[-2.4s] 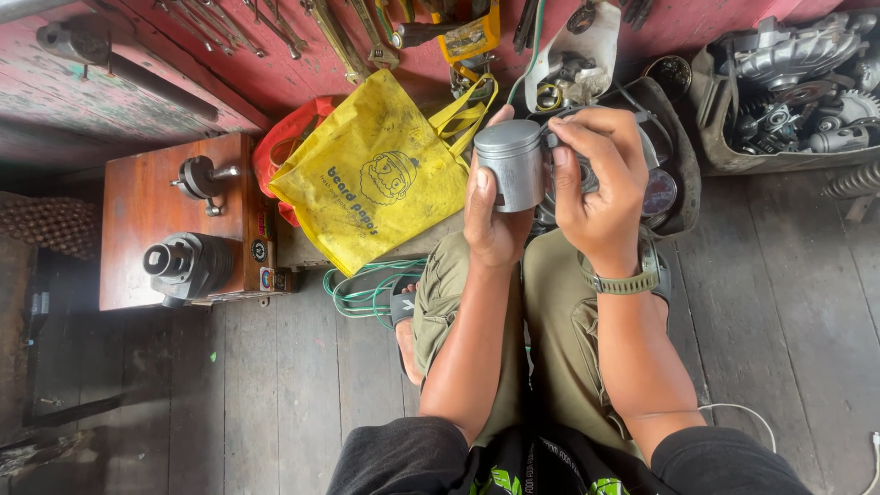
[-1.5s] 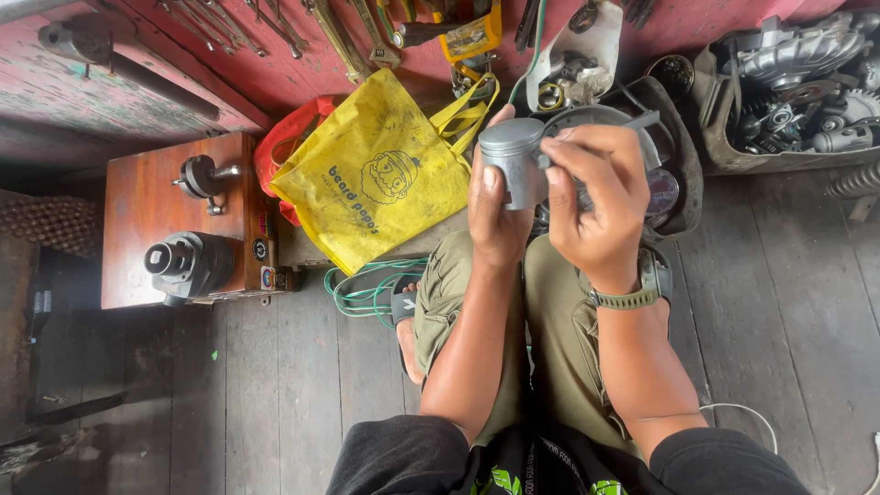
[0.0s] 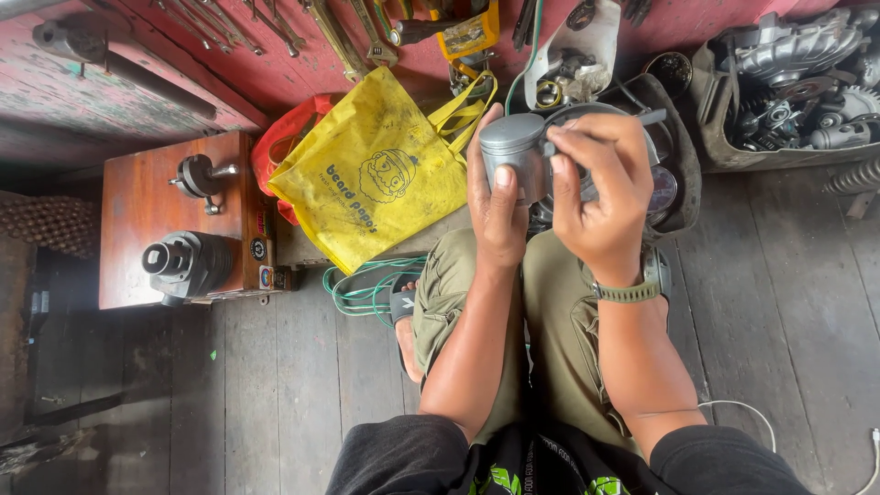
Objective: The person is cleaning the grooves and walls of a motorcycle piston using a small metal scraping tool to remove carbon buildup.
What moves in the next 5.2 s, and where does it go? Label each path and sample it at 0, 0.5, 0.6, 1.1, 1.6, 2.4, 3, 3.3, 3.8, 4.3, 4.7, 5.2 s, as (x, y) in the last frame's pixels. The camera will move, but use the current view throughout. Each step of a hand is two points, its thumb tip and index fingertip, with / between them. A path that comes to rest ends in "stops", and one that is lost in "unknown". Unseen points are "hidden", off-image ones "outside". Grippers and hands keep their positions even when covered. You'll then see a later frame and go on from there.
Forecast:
silver motorcycle piston: (514, 157) (517, 151) (514, 151) (513, 154) (515, 153) (514, 149) (508, 154) (504, 150) (498, 155) (498, 156) (499, 153) (497, 148)
thin gray metal scraping tool: (643, 120) (623, 123) (626, 120) (643, 117) (632, 123) (625, 124) (639, 115) (618, 123) (626, 119) (621, 126) (623, 125) (605, 128)
left hand: (501, 173)/(489, 111) (511, 170)/(493, 111) (506, 169)/(488, 111) (500, 170)/(483, 112) (513, 175)/(490, 111) (514, 175)/(487, 109) (501, 177)/(480, 108) (492, 178)/(470, 110) (484, 179)/(470, 107) (483, 180)/(472, 108) (483, 180)/(475, 104) (485, 174)/(477, 100)
right hand: (561, 148)/(547, 132) (541, 164)/(523, 149) (546, 161)/(529, 145) (562, 145)/(545, 126) (550, 159)/(531, 140) (538, 167)/(520, 153) (559, 145)/(542, 129) (531, 168)/(515, 152) (544, 151)/(527, 137) (539, 161)/(520, 150) (538, 162)/(521, 147) (525, 175)/(505, 160)

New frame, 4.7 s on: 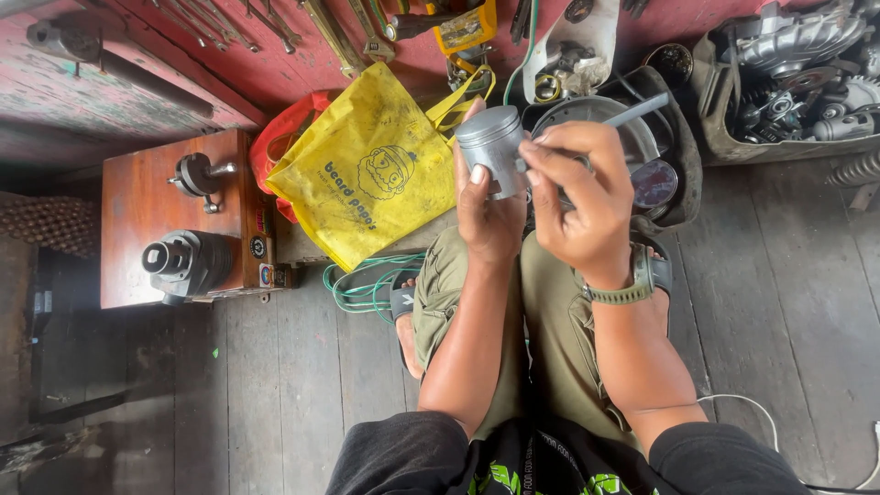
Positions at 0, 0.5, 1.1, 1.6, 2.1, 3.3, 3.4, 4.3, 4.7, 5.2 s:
silver motorcycle piston: (495, 150) (493, 145) (487, 151) (484, 147) (483, 145) (477, 146) stops
thin gray metal scraping tool: (619, 120) (601, 123) (616, 117) (600, 126) (594, 127) (588, 124) (603, 117) (587, 130) (587, 129) (576, 131)
left hand: (479, 177)/(471, 100) (481, 171)/(472, 96) (468, 173)/(463, 100) (470, 171)/(467, 100) (467, 169)/(464, 100) (455, 169)/(460, 109) (446, 171)/(462, 111) (445, 169)/(483, 120) stops
right hand: (533, 159)/(516, 143) (520, 172)/(500, 157) (537, 156)/(517, 139) (517, 174)/(497, 159) (513, 179)/(491, 168) (514, 175)/(495, 164) (528, 160)/(506, 149) (512, 185)/(490, 175) (509, 182)/(488, 172) (500, 187)/(480, 180)

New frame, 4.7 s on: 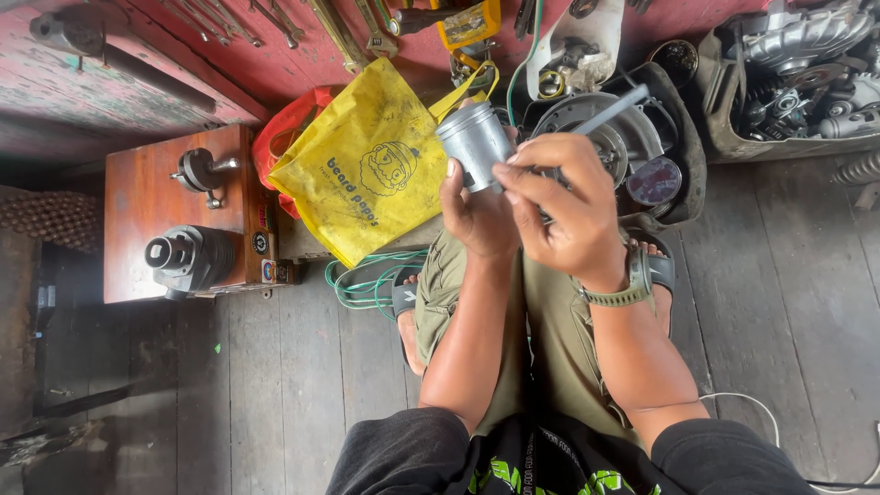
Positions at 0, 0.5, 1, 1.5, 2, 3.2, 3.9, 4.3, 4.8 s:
silver motorcycle piston: (476, 144) (475, 144) (474, 147) (478, 151) (482, 147) (486, 149) stops
left hand: (444, 165)/(484, 113) (449, 164)/(488, 111) (441, 168)/(481, 112) (444, 171)/(481, 113) (449, 166)/(485, 117) (458, 171)/(477, 97) (458, 177)/(478, 95) stops
right hand: (512, 179)/(490, 169) (502, 184)/(482, 177) (520, 165)/(502, 155) (523, 169)/(501, 157) (509, 184)/(484, 177) (515, 179)/(493, 167) (523, 170)/(505, 153) stops

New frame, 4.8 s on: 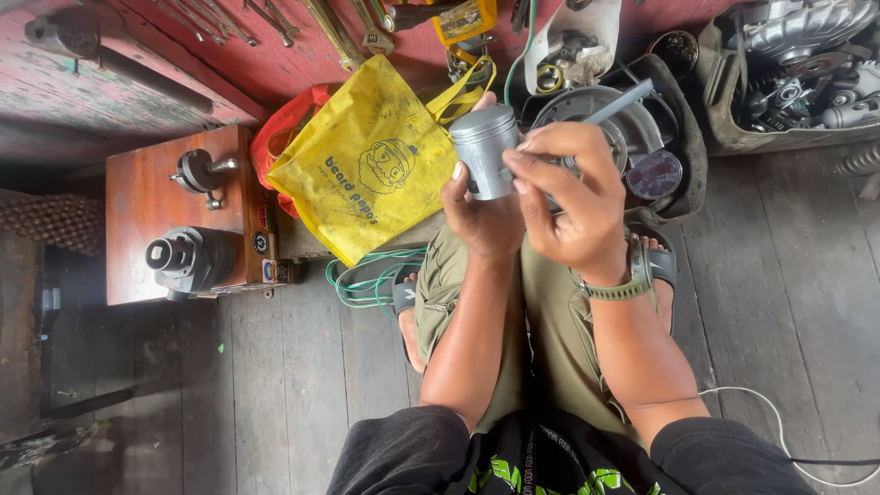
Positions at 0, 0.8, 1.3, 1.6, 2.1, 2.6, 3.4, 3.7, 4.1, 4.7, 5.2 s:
silver motorcycle piston: (487, 151) (487, 154) (490, 161) (492, 161) (498, 161) (500, 163) (508, 171) stops
thin gray metal scraping tool: (600, 117) (611, 108) (617, 111) (621, 110) (618, 112) (612, 114) (623, 112) (624, 112) (630, 110) (624, 116) (631, 109)
left hand: (457, 176)/(478, 89) (453, 181)/(474, 92) (453, 185)/(480, 95) (456, 185)/(481, 94) (471, 184)/(495, 102) (474, 184)/(504, 110) (484, 194)/(518, 121) (487, 192)/(519, 119) (486, 189)/(518, 116) stops
right hand: (521, 168)/(500, 152) (529, 156)/(511, 140) (539, 151)/(521, 134) (544, 146)/(526, 129) (542, 153)/(526, 134) (539, 158)/(521, 144) (554, 154)/(540, 136) (554, 154)/(541, 134) (557, 147)/(545, 127) (550, 156)/(538, 136) (556, 148)/(542, 126)

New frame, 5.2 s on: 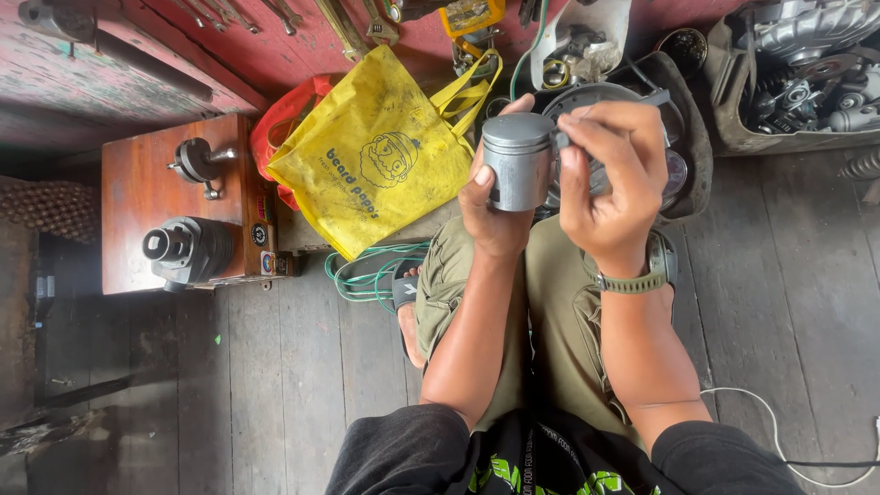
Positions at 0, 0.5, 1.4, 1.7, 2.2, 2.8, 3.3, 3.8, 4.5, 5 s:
thin gray metal scraping tool: (649, 102) (647, 105) (643, 103) (634, 107) (644, 100) (635, 104) (633, 105) (627, 108) (628, 109) (635, 100)
left hand: (493, 181)/(527, 104) (492, 183)/(528, 109) (491, 183)/(528, 108) (495, 179)/(527, 105) (488, 182)/(522, 109) (491, 182)/(525, 108) (488, 181)/(526, 112) (491, 182)/(526, 109) (492, 179)/(529, 107) (486, 189)/(530, 125)
right hand: (569, 141)/(556, 118) (568, 144)/(556, 123) (567, 144)/(555, 122) (561, 148)/(551, 127) (569, 138)/(554, 120) (563, 147)/(550, 123) (563, 147)/(546, 125) (556, 154)/(543, 132) (555, 156)/(540, 136) (565, 141)/(549, 122)

